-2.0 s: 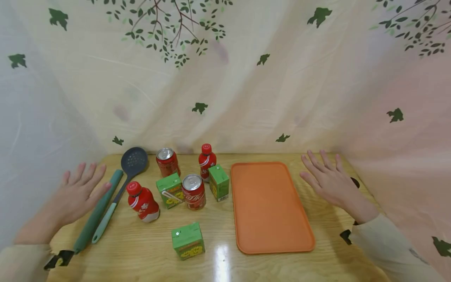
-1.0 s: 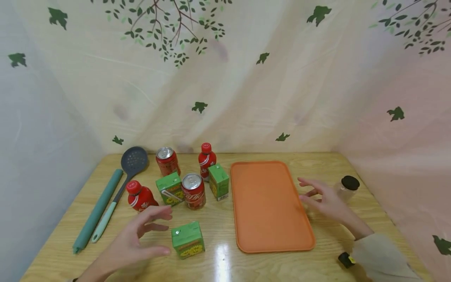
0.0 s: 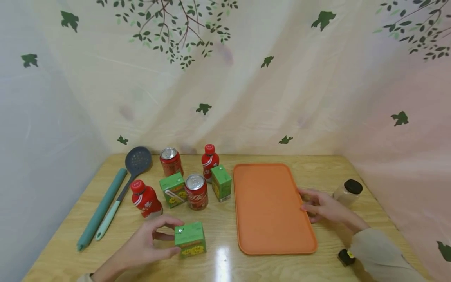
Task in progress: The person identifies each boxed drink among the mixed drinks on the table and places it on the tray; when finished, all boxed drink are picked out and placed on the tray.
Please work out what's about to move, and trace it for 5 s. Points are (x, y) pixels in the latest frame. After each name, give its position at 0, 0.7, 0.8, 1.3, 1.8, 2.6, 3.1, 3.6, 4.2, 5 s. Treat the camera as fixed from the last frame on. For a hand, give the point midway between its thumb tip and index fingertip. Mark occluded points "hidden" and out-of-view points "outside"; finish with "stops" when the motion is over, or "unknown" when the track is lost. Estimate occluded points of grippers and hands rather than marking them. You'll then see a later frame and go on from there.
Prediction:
green drink carton: (190, 240) (190, 239) (190, 239) (190, 239) (199, 233) (250, 199) (269, 172) stops
left hand: (182, 236) (182, 237) (183, 238) (183, 238) (191, 231) (244, 194) (265, 167) (269, 165) (266, 166) (263, 163)

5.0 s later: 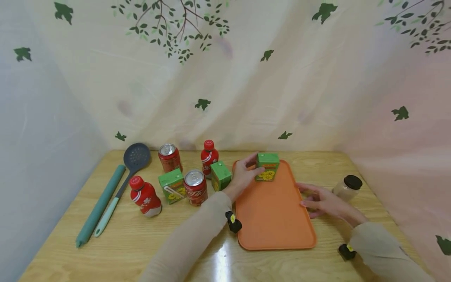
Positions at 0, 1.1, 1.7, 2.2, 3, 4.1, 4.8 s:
green drink carton: (221, 176) (221, 176) (222, 178) (223, 186) (223, 186) (247, 181) (265, 185)
left hand: (263, 159) (250, 169) (227, 170) (225, 179) (224, 183) (247, 177) (266, 179)

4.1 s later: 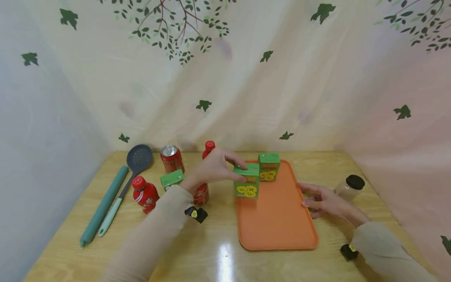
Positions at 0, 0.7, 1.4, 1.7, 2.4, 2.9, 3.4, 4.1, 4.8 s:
green drink carton: (247, 181) (265, 185) (268, 187) stops
left hand: (247, 176) (266, 179) (270, 182) (271, 182) (271, 183) (268, 181) (239, 177) (196, 169) (177, 182)

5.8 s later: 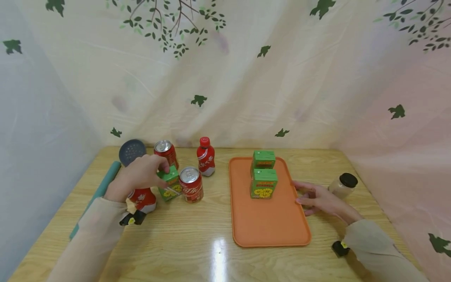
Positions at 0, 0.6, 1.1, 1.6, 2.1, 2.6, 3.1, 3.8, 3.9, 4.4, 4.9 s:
green drink carton with straw: (169, 183) (167, 176) (164, 161) (162, 155) (164, 162) (186, 175) (220, 181) (248, 194) (251, 196) (259, 199) (262, 205)
left hand: (168, 180) (169, 168) (163, 151) (157, 142) (159, 152) (180, 166) (216, 175) (247, 189) (251, 190) (260, 194) (265, 201)

